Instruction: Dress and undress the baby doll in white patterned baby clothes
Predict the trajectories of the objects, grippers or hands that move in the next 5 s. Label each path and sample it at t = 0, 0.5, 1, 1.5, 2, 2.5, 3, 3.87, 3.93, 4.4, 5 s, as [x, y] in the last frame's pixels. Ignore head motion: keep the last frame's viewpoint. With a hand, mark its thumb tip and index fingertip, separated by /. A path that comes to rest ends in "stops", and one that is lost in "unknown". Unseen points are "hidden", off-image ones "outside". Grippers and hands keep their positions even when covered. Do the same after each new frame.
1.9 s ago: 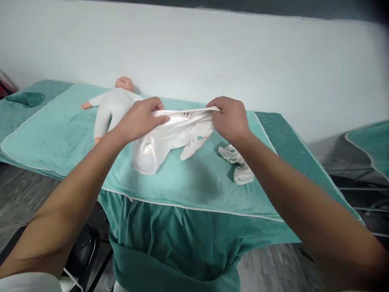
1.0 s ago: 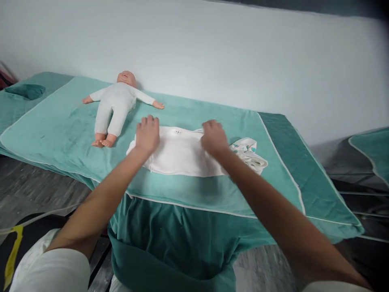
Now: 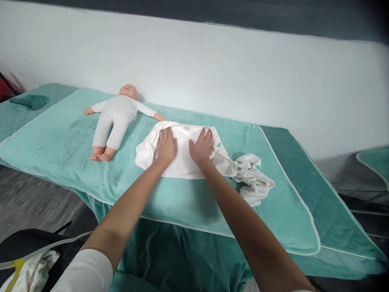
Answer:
left hand: [174, 138]/[169, 128] [177, 132]/[172, 123] [178, 134]/[172, 128] [175, 164]/[174, 161] [168, 169]/[168, 167] stops
right hand: [192, 141]/[204, 129] [198, 134]/[207, 122] [194, 135]/[195, 126] [194, 171]/[191, 165] [200, 171]/[196, 171] [230, 158]/[229, 152] [210, 158]/[210, 148] unknown

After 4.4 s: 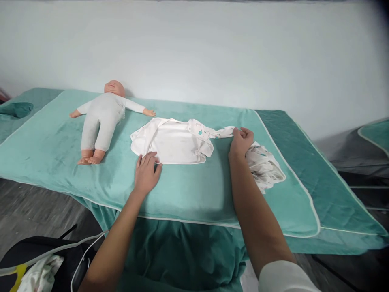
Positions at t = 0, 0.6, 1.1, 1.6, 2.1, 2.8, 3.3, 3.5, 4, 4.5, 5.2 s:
left hand: [160, 164]/[159, 163] [160, 164]/[159, 163] [160, 164]/[159, 163] [159, 163]/[159, 163] [208, 164]/[208, 152] [216, 164]/[212, 163] [217, 164]/[210, 170] [214, 162]/[207, 169] [214, 161]/[207, 168] [205, 155]/[205, 153] [208, 159]/[207, 161]
right hand: [236, 129]/[241, 128] [234, 129]/[242, 119] [208, 134]/[208, 125] [199, 141]/[201, 133] [201, 133]/[202, 134] [212, 134]/[212, 125] [199, 138]/[198, 131] [199, 130]/[200, 128] [200, 124]/[198, 124] [197, 126]/[193, 123] [198, 122]/[194, 121]

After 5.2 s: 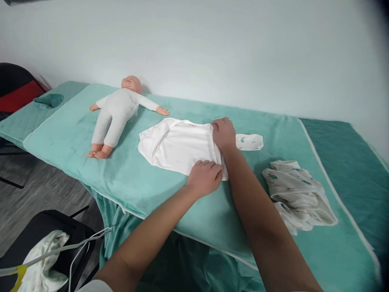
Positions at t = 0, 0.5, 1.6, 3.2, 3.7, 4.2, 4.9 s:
white patterned baby shirt: [185, 146] [178, 147] [179, 146] [157, 143] [157, 143] [157, 143] [164, 153]
baby doll: [120, 107] [120, 107] [120, 107] [121, 112] [181, 147] [182, 148] [197, 148]
left hand: [220, 172]/[219, 173] [186, 167]/[190, 167] [152, 157]/[151, 159] [120, 120]/[127, 119] [179, 154]/[179, 143] [173, 153]/[174, 143] [161, 146]/[160, 137]
right hand: [216, 126]/[211, 125] [195, 144]/[195, 137] [158, 128]/[162, 121] unknown

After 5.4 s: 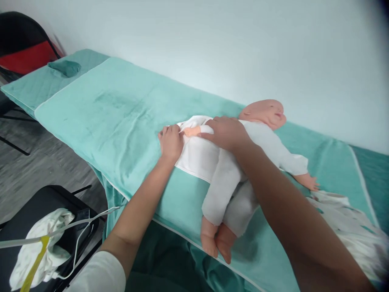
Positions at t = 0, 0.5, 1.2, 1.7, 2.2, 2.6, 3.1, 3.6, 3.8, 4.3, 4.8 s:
white patterned baby shirt: [199, 156] [196, 134] [199, 149] [203, 146] [195, 152] [202, 147] [202, 143] [211, 122] [199, 126] [199, 140] [235, 136]
baby doll: [243, 158] [242, 156] [243, 161] [246, 154] [243, 150] [239, 144] [230, 146] [230, 144] [229, 145] [229, 146] [232, 147]
left hand: [180, 133]/[180, 133] [200, 144]/[206, 146] [171, 138]/[172, 128] [191, 134]/[193, 130] [214, 126]/[211, 121] [226, 104]/[231, 101] [222, 109]/[228, 97] [202, 132]/[203, 128] [197, 140]/[195, 136] [194, 134]/[196, 134] [244, 163]/[251, 165]
right hand: [201, 133]/[206, 130] [203, 131]/[204, 129] [232, 130]/[230, 124] [280, 147]/[276, 158] [267, 147]/[270, 148] [255, 147]/[262, 142] [249, 145]/[252, 142] stops

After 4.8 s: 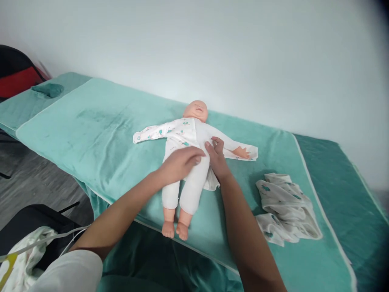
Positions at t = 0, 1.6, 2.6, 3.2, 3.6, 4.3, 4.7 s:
white patterned baby shirt: [181, 135] [193, 149] [215, 159] [217, 145] [220, 129] [177, 143] [185, 137]
baby doll: [191, 145] [194, 146] [185, 143] [176, 141] [180, 146] [180, 151] [180, 151]
left hand: [197, 156]/[204, 158] [188, 137]/[189, 128] [211, 123]/[221, 122] [208, 132]/[212, 124] [192, 112]/[197, 114] [185, 116]/[185, 118] [167, 131]/[167, 129]
right hand: [205, 142]/[210, 139] [237, 138]/[237, 135] [214, 145]/[223, 150] unknown

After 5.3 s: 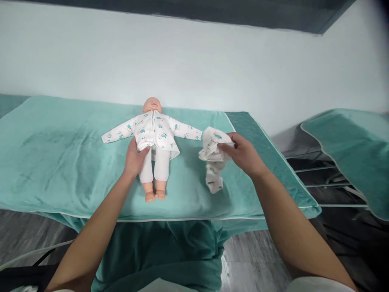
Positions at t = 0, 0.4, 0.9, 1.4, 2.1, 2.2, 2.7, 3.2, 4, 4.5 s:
white patterned baby pants: [215, 154] [176, 158] [140, 187] [132, 186] [102, 218] [112, 204] [126, 184] [123, 185] [132, 180] [159, 204]
baby doll: [154, 141] [146, 147] stops
left hand: [150, 146]/[141, 136] [167, 154]/[161, 138] [139, 145]/[142, 138] [140, 137]/[137, 120] [115, 127]/[119, 125] [95, 102]/[105, 104] [124, 146]/[135, 133] [130, 173]/[142, 153] [134, 179]/[143, 162] [154, 195]/[159, 190]
right hand: [218, 143]/[219, 142] [186, 127]/[190, 127] [148, 172]/[146, 164] [122, 127]/[139, 128] [84, 75]/[123, 120] [98, 145]/[125, 142] [116, 100]/[126, 125] [122, 121]/[128, 132] [142, 138]/[133, 142] [161, 193]/[163, 188]

